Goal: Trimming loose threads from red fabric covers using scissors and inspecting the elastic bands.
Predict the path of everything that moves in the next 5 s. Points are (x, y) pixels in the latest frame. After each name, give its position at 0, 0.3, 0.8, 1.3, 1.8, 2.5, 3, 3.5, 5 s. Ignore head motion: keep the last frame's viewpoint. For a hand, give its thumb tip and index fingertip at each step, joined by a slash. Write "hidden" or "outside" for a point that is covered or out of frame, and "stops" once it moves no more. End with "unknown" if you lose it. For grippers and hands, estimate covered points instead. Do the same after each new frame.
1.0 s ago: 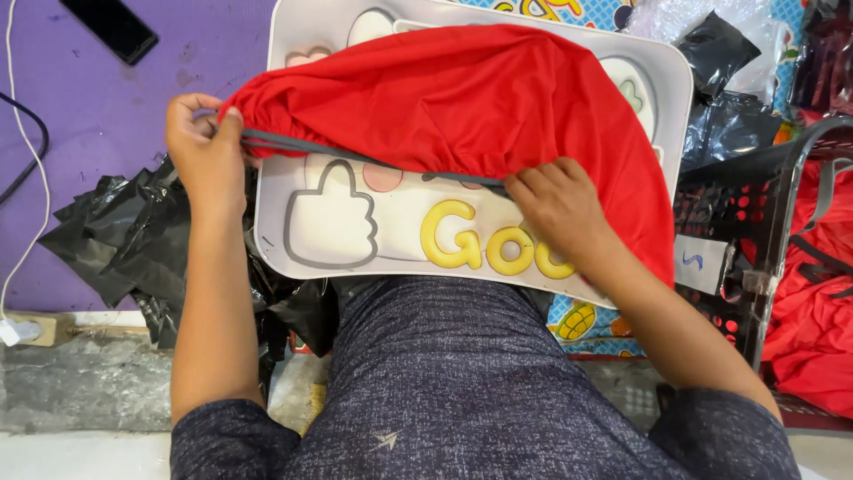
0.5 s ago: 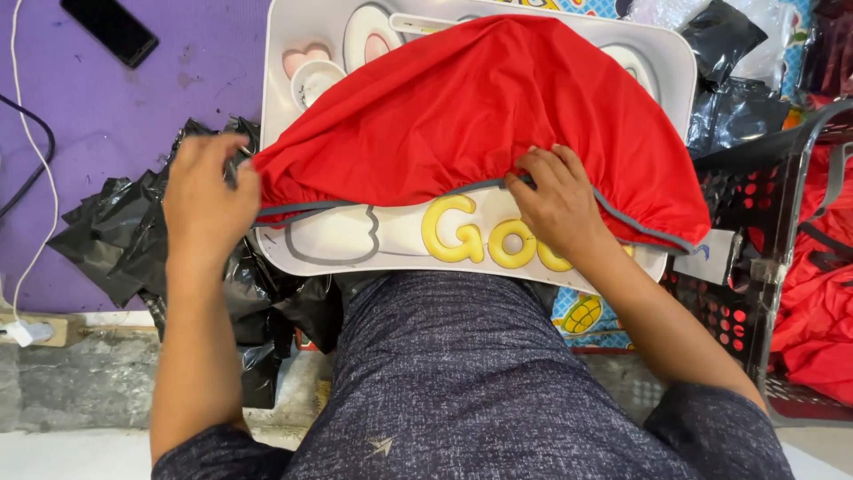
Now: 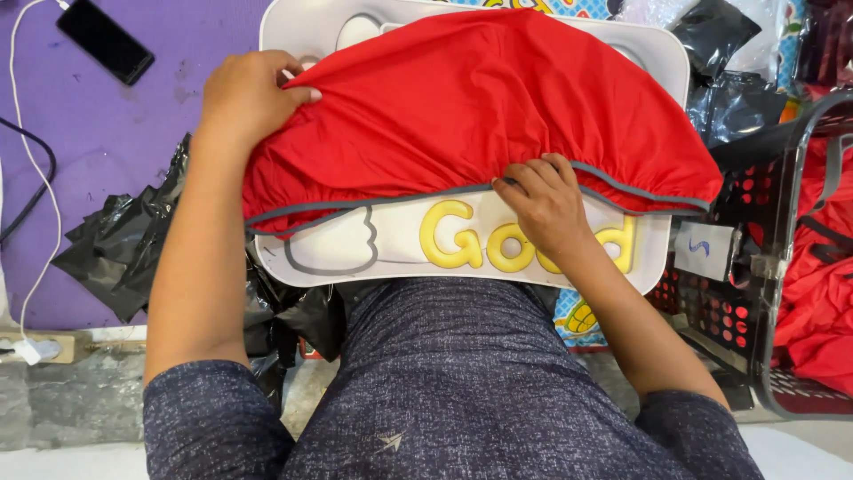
red fabric cover with gray elastic trim: (473, 107) (488, 100) (488, 92) (481, 94) (487, 91) (498, 86) (497, 90) (489, 95) (479, 92)
left hand: (314, 97)/(303, 69) (354, 71)/(335, 50) (307, 224)/(266, 161) (277, 210)/(285, 206) (270, 233)/(282, 214) (379, 104)/(342, 44) (353, 44)/(339, 44) (290, 190)/(283, 181) (300, 236)/(272, 174)
right hand: (506, 186)/(499, 179) (516, 180)/(507, 173) (488, 177)/(485, 169) (488, 153)/(484, 157) (483, 152)/(485, 158) (436, 193)/(429, 177) (447, 208)/(440, 198) (440, 207)/(436, 201) (358, 258)/(353, 253)

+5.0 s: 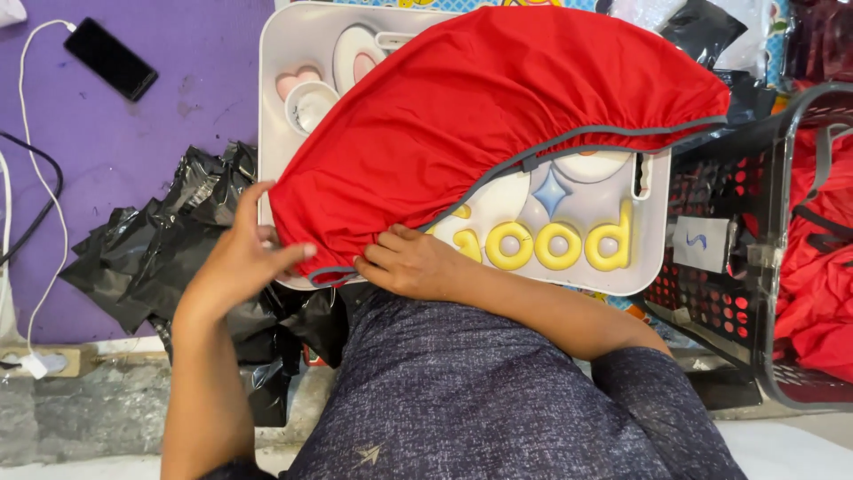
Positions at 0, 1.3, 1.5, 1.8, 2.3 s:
red fabric cover with gray elastic trim: (477, 96) (418, 118) (419, 112) stops
left hand: (305, 245)/(276, 185) (472, 193)/(494, 184) (460, 199)/(488, 177) (464, 207)/(486, 177) (471, 201)/(482, 170)
right hand: (363, 264)/(357, 260) (591, 136)/(609, 114) (534, 94)/(550, 70) (536, 56)/(549, 39) (546, 142)/(566, 126)

